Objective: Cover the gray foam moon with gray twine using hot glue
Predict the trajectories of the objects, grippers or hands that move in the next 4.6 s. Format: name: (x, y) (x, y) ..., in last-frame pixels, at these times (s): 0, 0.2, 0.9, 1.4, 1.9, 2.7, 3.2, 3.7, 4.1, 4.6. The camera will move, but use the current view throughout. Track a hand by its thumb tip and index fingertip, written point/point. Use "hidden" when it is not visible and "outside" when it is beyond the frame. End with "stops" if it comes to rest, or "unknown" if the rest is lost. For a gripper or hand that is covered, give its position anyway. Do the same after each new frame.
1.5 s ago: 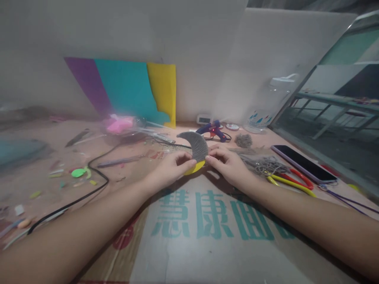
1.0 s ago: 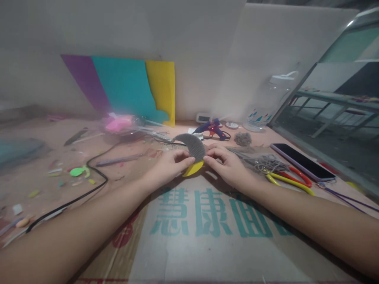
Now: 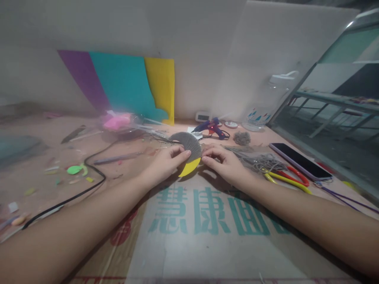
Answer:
yellow crescent moon partly wrapped in gray twine: (193, 148) (193, 149) (194, 148) (195, 148) (187, 147) (179, 140) stops
gray twine strand: (259, 162) (259, 162) (259, 162) (260, 163) (261, 163) (223, 172) (222, 171) (221, 169) (221, 168) (203, 176)
left hand: (192, 152)/(183, 162) (192, 153)/(183, 163) (194, 154)/(185, 164) (198, 160)/(193, 159) (189, 149)/(187, 156) (182, 143)/(181, 146) (179, 147)/(175, 150) (183, 147)/(180, 148) stops
right hand: (202, 158)/(203, 162) (203, 158)/(203, 162) (202, 158)/(201, 162) (201, 165)/(197, 164) (204, 155)/(201, 155) (228, 184)/(232, 188) unknown

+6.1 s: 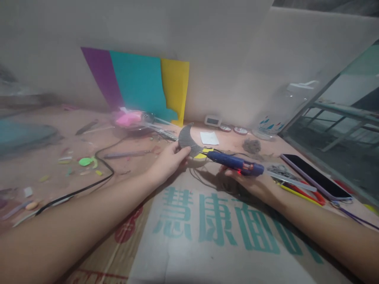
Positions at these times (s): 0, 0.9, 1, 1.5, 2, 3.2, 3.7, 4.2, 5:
blue hot glue gun: (235, 164) (232, 168) (231, 167) (230, 167) (230, 168) hidden (237, 163) (238, 161) (242, 154)

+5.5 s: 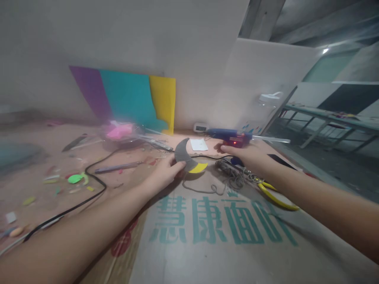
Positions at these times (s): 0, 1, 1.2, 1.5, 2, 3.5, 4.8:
yellow crescent moon partly wrapped in gray twine: (184, 158) (184, 158) (185, 158) (182, 155) (178, 152) (187, 162) (186, 154)
blue hot glue gun: (231, 137) (204, 129) (204, 135) stops
gray twine strand: (214, 189) (214, 189) (214, 189) (214, 189) (191, 174) (205, 160) (203, 159)
left hand: (185, 164)/(181, 167) (187, 164)/(183, 167) (187, 164)/(183, 167) (184, 159)/(181, 164) (183, 155)/(178, 163) (191, 168)/(186, 174) (187, 168)/(187, 152)
right hand: (220, 146)/(218, 146) (201, 136)/(203, 136) (202, 141)/(206, 143) (206, 147)/(208, 143) (192, 178)/(188, 176) (205, 158)/(204, 161) (203, 159)/(207, 166)

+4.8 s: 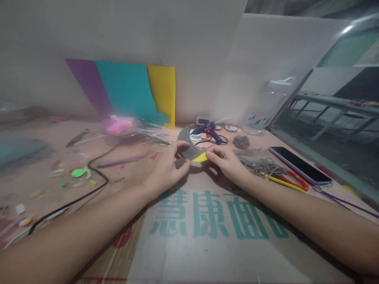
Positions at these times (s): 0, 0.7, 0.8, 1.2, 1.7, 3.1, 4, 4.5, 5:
yellow crescent moon partly wrapped in gray twine: (187, 147) (188, 149) (188, 147) (186, 148) (187, 151) (188, 152) stops
gray twine strand: (205, 152) (203, 155) (203, 154) (202, 155) (200, 158) (204, 156) (197, 161) (197, 159) (195, 163)
left hand: (188, 162)/(188, 146) (185, 162)/(188, 149) (186, 158)/(185, 144) (186, 151)/(187, 154) (186, 153)/(188, 155) (187, 153)/(188, 155) (191, 157)/(189, 163) (189, 154)/(188, 160) (191, 157)/(189, 163)
right hand: (205, 152)/(209, 159) (203, 156)/(205, 161) (203, 156)/(205, 160) (204, 156)/(205, 159) (201, 159)/(201, 163) (206, 155)/(207, 157) (199, 165)/(198, 169) (202, 163)/(198, 164) (196, 168)/(194, 171)

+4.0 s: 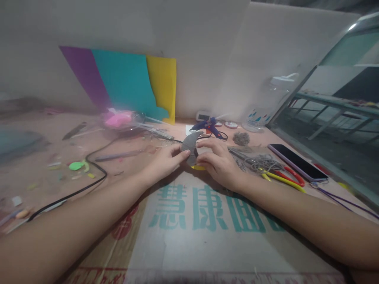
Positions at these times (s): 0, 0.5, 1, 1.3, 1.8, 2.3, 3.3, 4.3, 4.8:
gray twine strand: (197, 156) (198, 154) (195, 159) (197, 156) (207, 148) (207, 150) (202, 153) (198, 157) (202, 161)
left hand: (191, 152)/(189, 158) (190, 149)/(188, 155) (192, 152)/(189, 159) (191, 151)/(188, 158) (189, 149)/(190, 152) (189, 148)/(190, 149) (188, 148)/(189, 150) (188, 146)/(185, 154) (191, 151)/(190, 155)
right hand: (199, 160)/(199, 164) (203, 158)/(199, 159) (197, 163)/(194, 166) (201, 158)/(199, 163) (213, 142)/(212, 151) (208, 146)/(207, 151) (203, 151)/(200, 154) (208, 157)/(197, 151) (200, 155)/(201, 162)

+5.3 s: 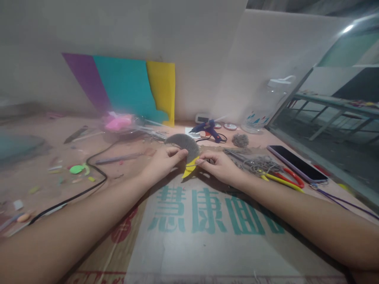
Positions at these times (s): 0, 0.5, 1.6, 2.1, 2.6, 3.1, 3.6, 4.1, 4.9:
yellow crescent moon partly wrapped in gray twine: (189, 148) (185, 144) (186, 145) (185, 145) (183, 143) stops
blue hot glue gun: (207, 128) (207, 128) (205, 127) (213, 118) (219, 154) (216, 161) stops
gray twine strand: (195, 164) (201, 171) (199, 168) stops
left hand: (189, 152)/(183, 164) (184, 148)/(178, 160) (186, 151)/(179, 162) (186, 150)/(179, 161) stops
right hand: (196, 161)/(197, 168) (207, 168)/(202, 169) (204, 137)/(208, 136) (208, 130)/(209, 134) (211, 160)/(210, 161) (210, 167)/(214, 168) (208, 167)/(212, 167) (207, 168)/(213, 169) (207, 166)/(212, 166)

